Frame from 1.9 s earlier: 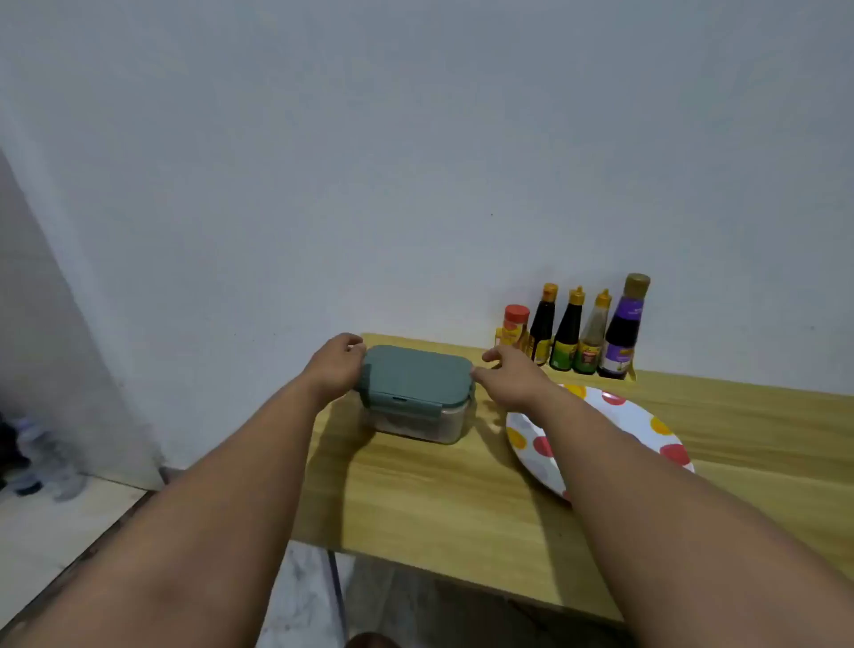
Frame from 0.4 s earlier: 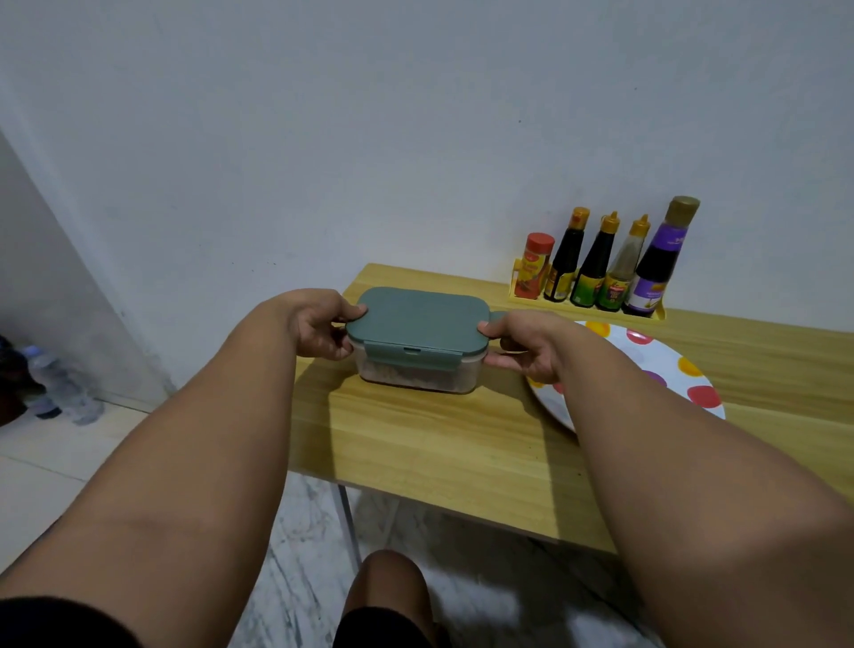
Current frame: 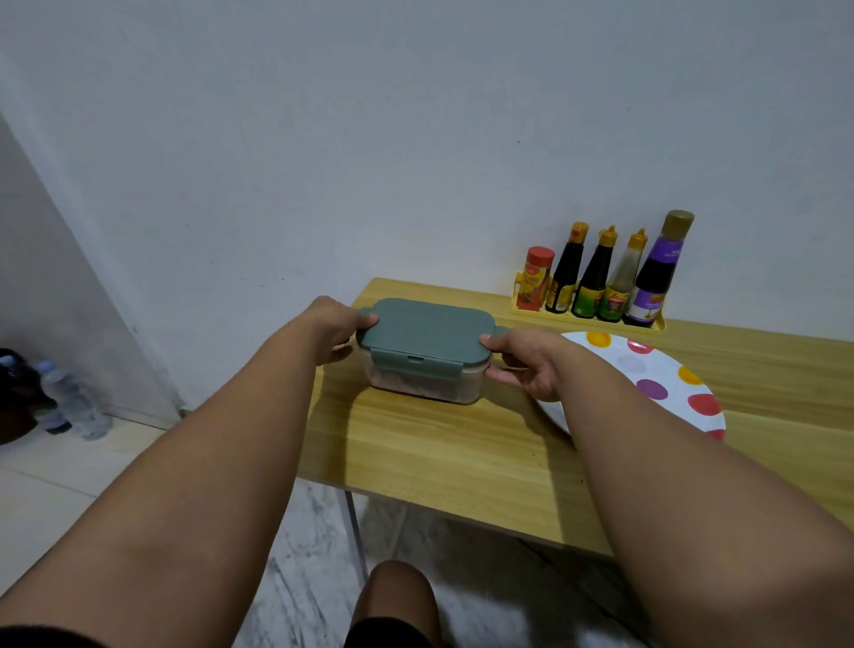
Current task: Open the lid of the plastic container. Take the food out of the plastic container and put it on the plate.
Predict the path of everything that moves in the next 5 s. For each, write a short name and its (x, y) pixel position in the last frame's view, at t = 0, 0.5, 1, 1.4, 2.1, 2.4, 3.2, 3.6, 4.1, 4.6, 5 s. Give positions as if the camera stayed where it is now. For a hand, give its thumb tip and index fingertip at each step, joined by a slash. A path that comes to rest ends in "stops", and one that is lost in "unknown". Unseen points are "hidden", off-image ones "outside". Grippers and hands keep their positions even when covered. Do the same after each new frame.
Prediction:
green container lid: (428, 331) (434, 334) (424, 333) (424, 337) (427, 346) (426, 344) (427, 312) (440, 297) (443, 309) stops
left hand: (377, 319)/(359, 320) (422, 370)/(407, 329) (398, 374)/(395, 317) (408, 396)/(403, 323) (381, 324)/(382, 311) (359, 328)/(360, 346) (353, 296)/(352, 305) (376, 282)/(376, 292) (388, 301)/(383, 313) (383, 308)/(377, 316) (392, 283)/(390, 286)
right hand: (477, 343)/(480, 347) (479, 336)/(469, 320) (479, 352)/(466, 338) (482, 350)/(468, 339) (486, 344)/(473, 336) (479, 359)/(490, 355) (502, 316)/(503, 322) (508, 299)/(508, 303) (499, 314)/(500, 317) (487, 322)/(496, 320) (475, 301)/(481, 303)

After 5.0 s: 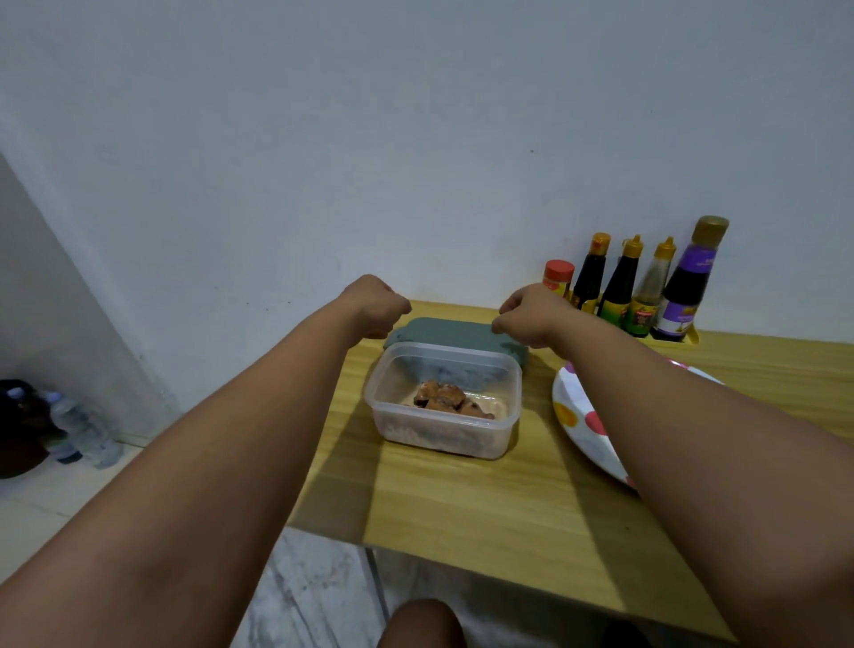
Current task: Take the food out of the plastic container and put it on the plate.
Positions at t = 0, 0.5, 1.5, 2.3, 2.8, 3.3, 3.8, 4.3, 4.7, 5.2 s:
bunch of cooked meat pieces: (447, 401) (447, 401) (443, 400) (441, 401) (437, 404) (442, 406) (449, 408) (446, 404) (443, 395) (459, 370)
left hand: (403, 309)/(401, 312) (427, 333)/(417, 340) (452, 319)/(434, 386) (443, 323)/(432, 384) (439, 379)/(441, 392) (445, 387)/(451, 406) (446, 367)/(441, 404) (448, 373)/(446, 395) (446, 354)/(450, 380) (459, 328)/(461, 353)
right hand: (494, 325)/(500, 327) (483, 354)/(473, 350) (470, 388)/(466, 386) (459, 402)/(453, 405) (444, 426)/(441, 427) (446, 413)/(448, 420) (460, 405)/(459, 415) (452, 403)/(449, 412) (451, 384)/(451, 394) (465, 356)/(468, 367)

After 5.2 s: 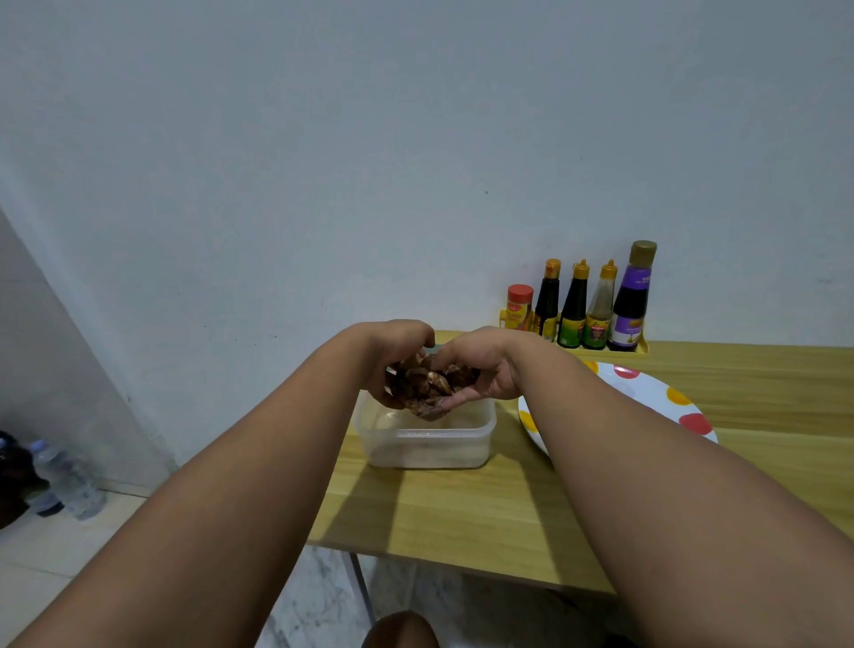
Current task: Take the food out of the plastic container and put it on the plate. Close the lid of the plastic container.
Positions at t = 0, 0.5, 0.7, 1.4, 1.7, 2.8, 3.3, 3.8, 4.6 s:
green container lid: (428, 355) (428, 355) (428, 355) (428, 355) (428, 355) (428, 355) (428, 355) (428, 350) (416, 303)
bunch of cooked meat pieces: (427, 382) (519, 344) (574, 352) (622, 409) (621, 416) (583, 428) stops
left hand: (427, 347)/(432, 369) (520, 308)/(521, 329) (571, 321)/(574, 340) (602, 398)/(602, 404) (602, 400)/(592, 399) (468, 313)/(461, 313) (385, 346)/(380, 350) (382, 366)/(380, 366) (358, 304)/(353, 306)
right hand: (432, 370)/(436, 380) (525, 332)/(524, 341) (577, 341)/(573, 351) (644, 396)/(639, 403) (652, 402)/(644, 414) (542, 356)/(543, 354) (483, 373)/(485, 347) (470, 376)/(473, 340) (473, 317)/(474, 280)

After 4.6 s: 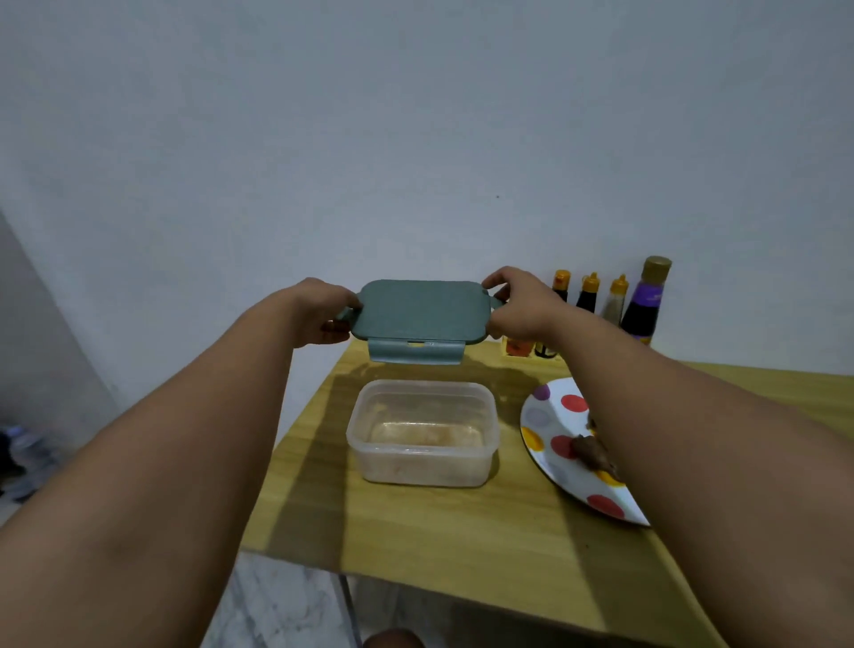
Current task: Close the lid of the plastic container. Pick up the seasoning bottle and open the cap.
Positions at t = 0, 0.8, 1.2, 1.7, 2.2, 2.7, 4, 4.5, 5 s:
green container lid: (422, 313) (426, 405) (426, 414) (423, 411) (424, 418) (429, 416) (471, 424) stops
seasoning bottle with red flip cap: (519, 346) (519, 346) (519, 346) (519, 346) (519, 346) (519, 346) (519, 346) (519, 346) (525, 326)
left hand: (359, 307)/(353, 309) (367, 400)/(354, 400) (367, 409)/(353, 408) (361, 412)/(344, 409) (362, 418)/(340, 410) (392, 413)/(355, 405) (474, 390)/(426, 337) (530, 324)/(506, 298) (542, 311)/(524, 300)
right hand: (479, 328)/(482, 290) (506, 421)/(490, 379) (507, 437)/(486, 383) (503, 433)/(479, 382) (501, 434)/(481, 391) (478, 433)/(483, 397) (513, 395)/(523, 366) (537, 371)/(543, 341) (546, 363)/(545, 341)

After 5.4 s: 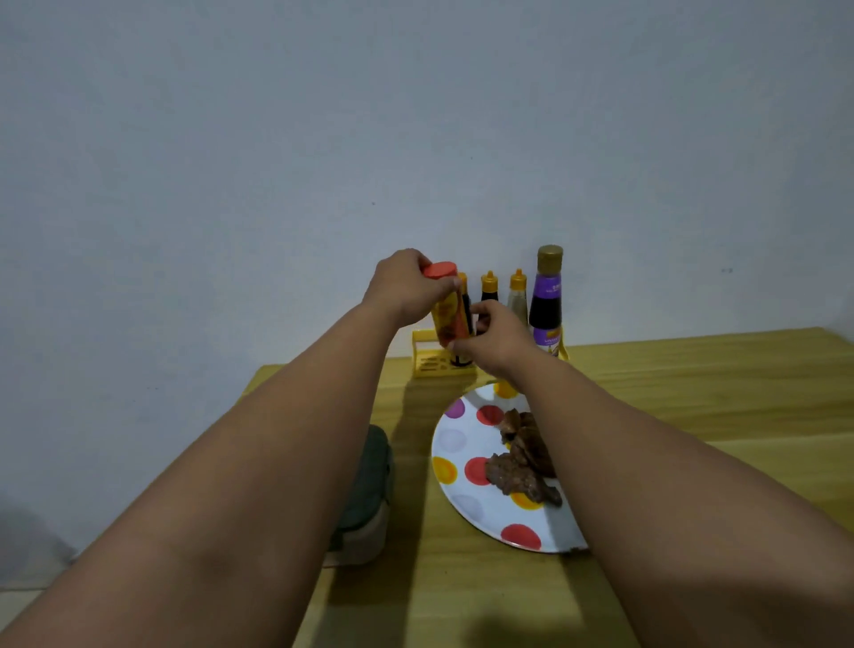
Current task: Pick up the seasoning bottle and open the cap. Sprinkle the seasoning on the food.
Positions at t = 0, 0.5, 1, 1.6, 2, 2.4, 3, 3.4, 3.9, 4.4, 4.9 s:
seasoning bottle with red flip cap: (448, 306) (508, 281) (560, 274) (583, 283) (590, 287) (587, 286) (575, 298) (563, 313) (571, 321) (618, 327) (630, 340)
left hand: (460, 277)/(434, 272) (529, 223)/(505, 240) (599, 194)/(570, 223) (588, 207)/(566, 223) (615, 210)/(583, 223) (588, 213)/(575, 218) (571, 211)/(566, 243) (562, 195)/(560, 238) (518, 227)/(528, 279) (480, 403)/(482, 404) (464, 437)/(450, 416)
right hand: (447, 345)/(469, 308) (485, 323)/(498, 293) (500, 322)/(549, 267) (568, 304)/(563, 271) (558, 304)/(590, 270) (575, 293)/(566, 267) (560, 305)/(561, 271) (544, 339)/(551, 284) (557, 337)/(572, 289) (600, 353)/(614, 301) (647, 361)/(624, 306)

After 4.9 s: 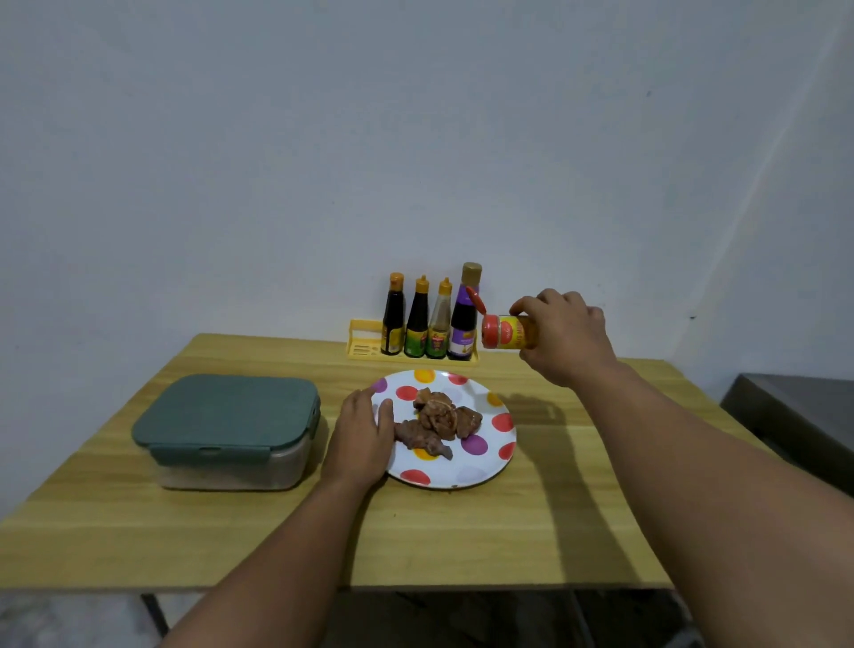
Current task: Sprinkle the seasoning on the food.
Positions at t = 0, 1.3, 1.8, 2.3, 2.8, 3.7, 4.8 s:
seasoning bottle with red flip cap: (515, 333) (476, 332) (467, 341) (479, 321) (485, 336) (446, 384) (469, 405)
right hand: (523, 348)/(513, 307) (495, 339)/(472, 298) (479, 353)/(456, 309) (490, 336)/(476, 288) (502, 348)/(481, 302) (464, 395)/(434, 348) (483, 419)/(462, 374)

